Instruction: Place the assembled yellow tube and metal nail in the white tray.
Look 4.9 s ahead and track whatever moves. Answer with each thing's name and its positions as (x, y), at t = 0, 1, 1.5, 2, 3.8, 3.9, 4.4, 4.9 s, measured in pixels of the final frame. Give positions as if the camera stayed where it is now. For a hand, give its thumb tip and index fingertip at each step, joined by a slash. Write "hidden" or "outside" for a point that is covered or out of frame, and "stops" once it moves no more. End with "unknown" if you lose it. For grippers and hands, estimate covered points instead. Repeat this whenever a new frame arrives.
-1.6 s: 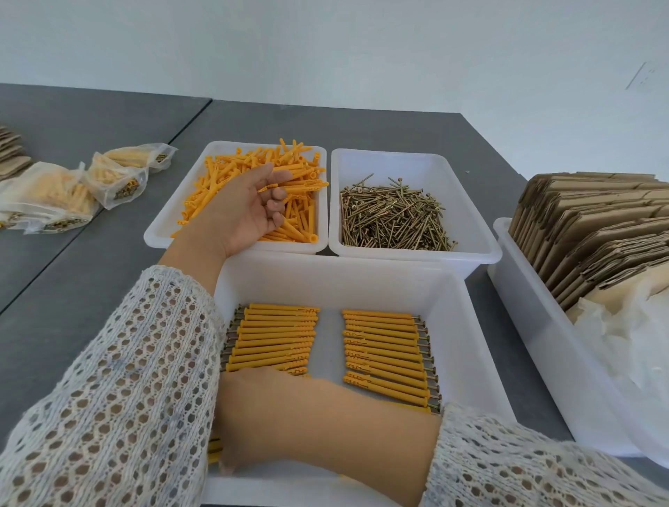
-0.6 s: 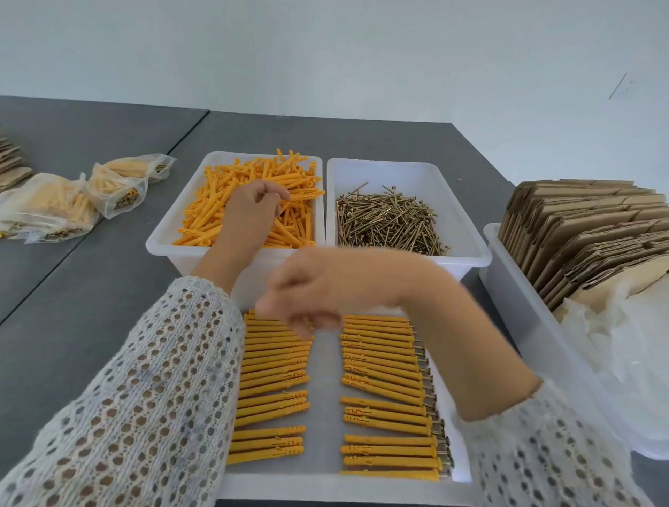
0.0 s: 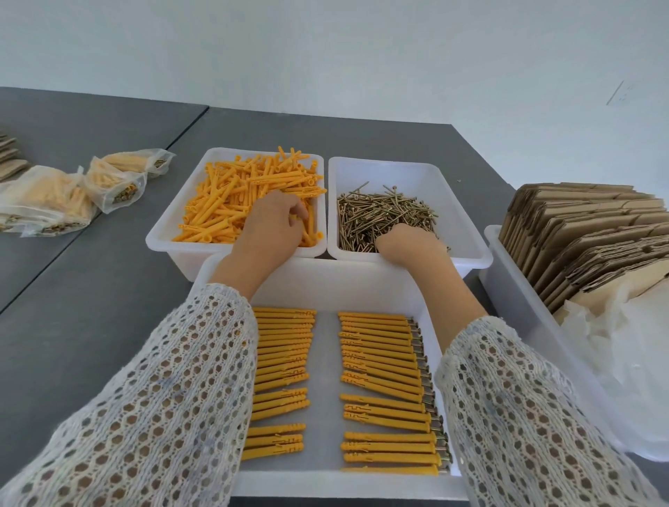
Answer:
yellow plastic tube: hidden (324, 205) (327, 210) (325, 201) (264, 467) stops
metal nail: hidden (390, 203) (398, 190) (343, 189) hidden hidden hidden hidden
left hand: (287, 215)/(304, 216) (324, 207)/(312, 227) (328, 209)/(314, 231) (327, 205)/(315, 231) (276, 184)/(297, 197) (291, 197)/(303, 210) (298, 222)/(311, 216) (283, 226)/(311, 211)
right hand: (388, 245)/(391, 254) (409, 194)/(403, 184) (422, 180)/(420, 180) (336, 195)/(335, 197) (260, 311)/(292, 323) (329, 211)/(336, 232) (381, 246)/(390, 252) (381, 244)/(391, 251)

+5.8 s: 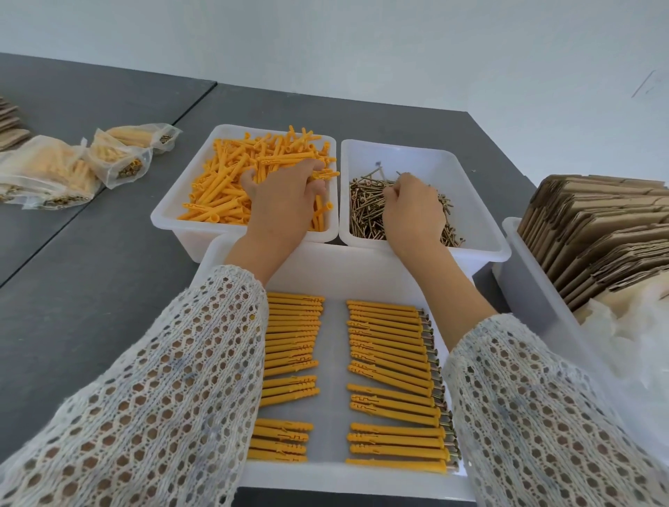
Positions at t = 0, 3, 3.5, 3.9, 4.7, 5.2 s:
yellow plastic tube: hidden hidden hidden hidden (329, 200) (345, 194)
left hand: (310, 171)/(321, 167) (291, 145)/(312, 156) (305, 165)/(316, 161) (316, 193)/(332, 193) (334, 204)/(336, 198) (354, 198)/(341, 212)
right hand: (390, 185)/(393, 200) (260, 293)/(271, 301) (384, 231)/(389, 227) (378, 230)/(391, 233) (390, 178)/(387, 186) (415, 151)/(391, 169)

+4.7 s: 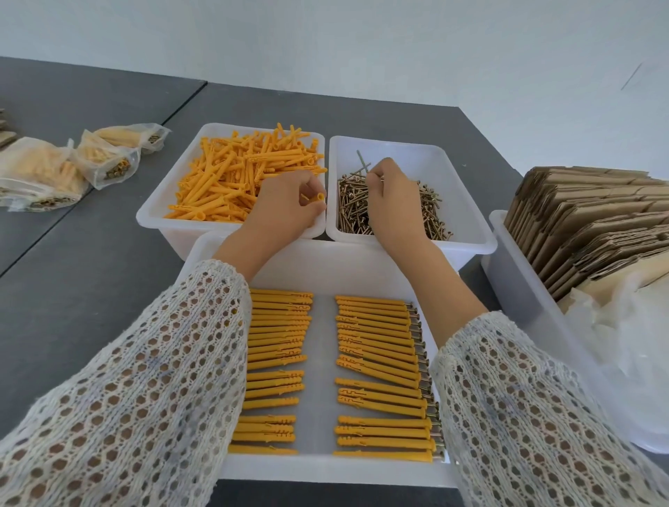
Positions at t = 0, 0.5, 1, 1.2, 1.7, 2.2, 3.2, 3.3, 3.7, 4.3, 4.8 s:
yellow plastic tube: (318, 197) (333, 190) (334, 189) (328, 168) (409, 290) (396, 294) (372, 299) stops
metal nail: (364, 163) (364, 171) (345, 184) (338, 161) (425, 291) (421, 296) (414, 306) stops
left hand: (321, 200)/(322, 194) (340, 194)/(328, 208) (338, 192)/(332, 208) (339, 171)/(332, 194) (416, 287)/(400, 284) (413, 248)/(407, 256) (299, 205)/(309, 202) (300, 201)/(309, 199) (301, 196)/(301, 202) (299, 197)/(295, 213) (311, 192)/(317, 186)
right hand: (376, 173)/(373, 181) (398, 145)/(374, 163) (353, 161)/(341, 182) (389, 143)/(365, 164) (438, 191)/(418, 185) (423, 192)/(408, 193) (380, 223)/(390, 229) (382, 220)/(388, 231) (389, 199)/(386, 207) (402, 202)/(384, 195) (403, 199)/(382, 192)

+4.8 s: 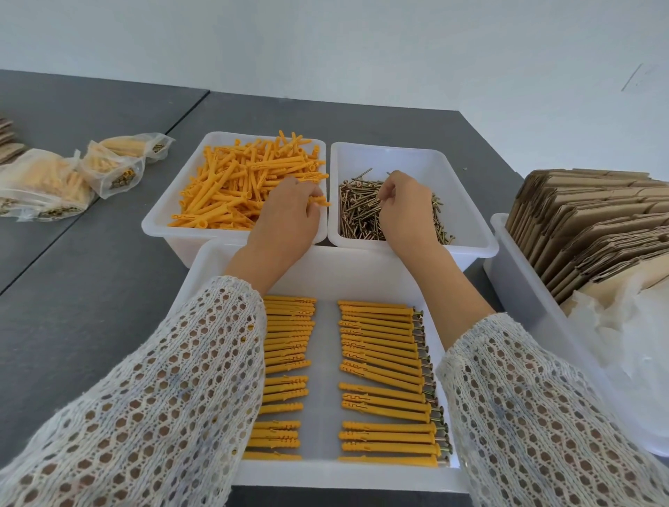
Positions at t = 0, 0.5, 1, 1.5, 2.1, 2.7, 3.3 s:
yellow plastic tube: (317, 201) (316, 203) (324, 196) (327, 198) (332, 199) stops
metal nail: hidden hidden (374, 187) (364, 195) (359, 196) (358, 196) (353, 197)
left hand: (312, 198)/(319, 192) (297, 203)/(314, 184) (310, 192)/(324, 186) (327, 190)/(324, 198) (331, 193)/(328, 200) stops
right hand: (404, 203)/(383, 197) (403, 204)/(382, 198) (402, 194)/(384, 189) (395, 198)/(392, 177) (386, 198)/(383, 179) (385, 197)/(384, 180) (375, 206)/(363, 187)

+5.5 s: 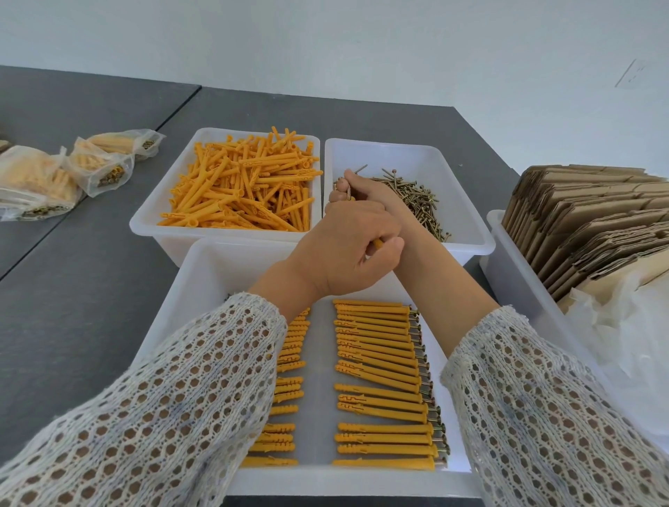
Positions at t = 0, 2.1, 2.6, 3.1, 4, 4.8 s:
yellow plastic tube: (377, 245) hidden (339, 183) (392, 194) (404, 280) hidden
metal nail: hidden hidden (364, 148) (416, 176) (422, 277) hidden

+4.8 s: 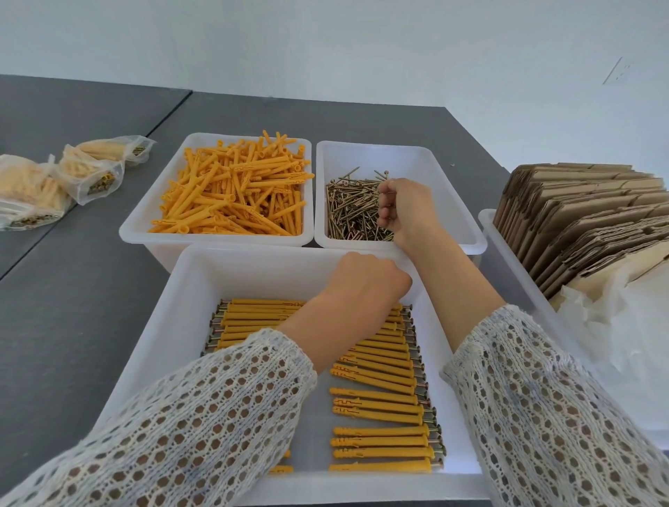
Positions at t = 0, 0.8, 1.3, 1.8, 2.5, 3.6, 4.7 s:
left hand: (383, 291)/(392, 287) (290, 211)/(278, 212) (286, 216)/(278, 220) (289, 213)/(281, 222) (294, 210)/(295, 224) (309, 208)/(313, 198) (310, 208)/(314, 203)
right hand: (388, 196)/(378, 190) (340, 226)/(347, 238) (340, 227)/(347, 233) (335, 229)/(346, 237) (346, 228)/(355, 235) (348, 222)/(355, 234) (349, 222)/(357, 233)

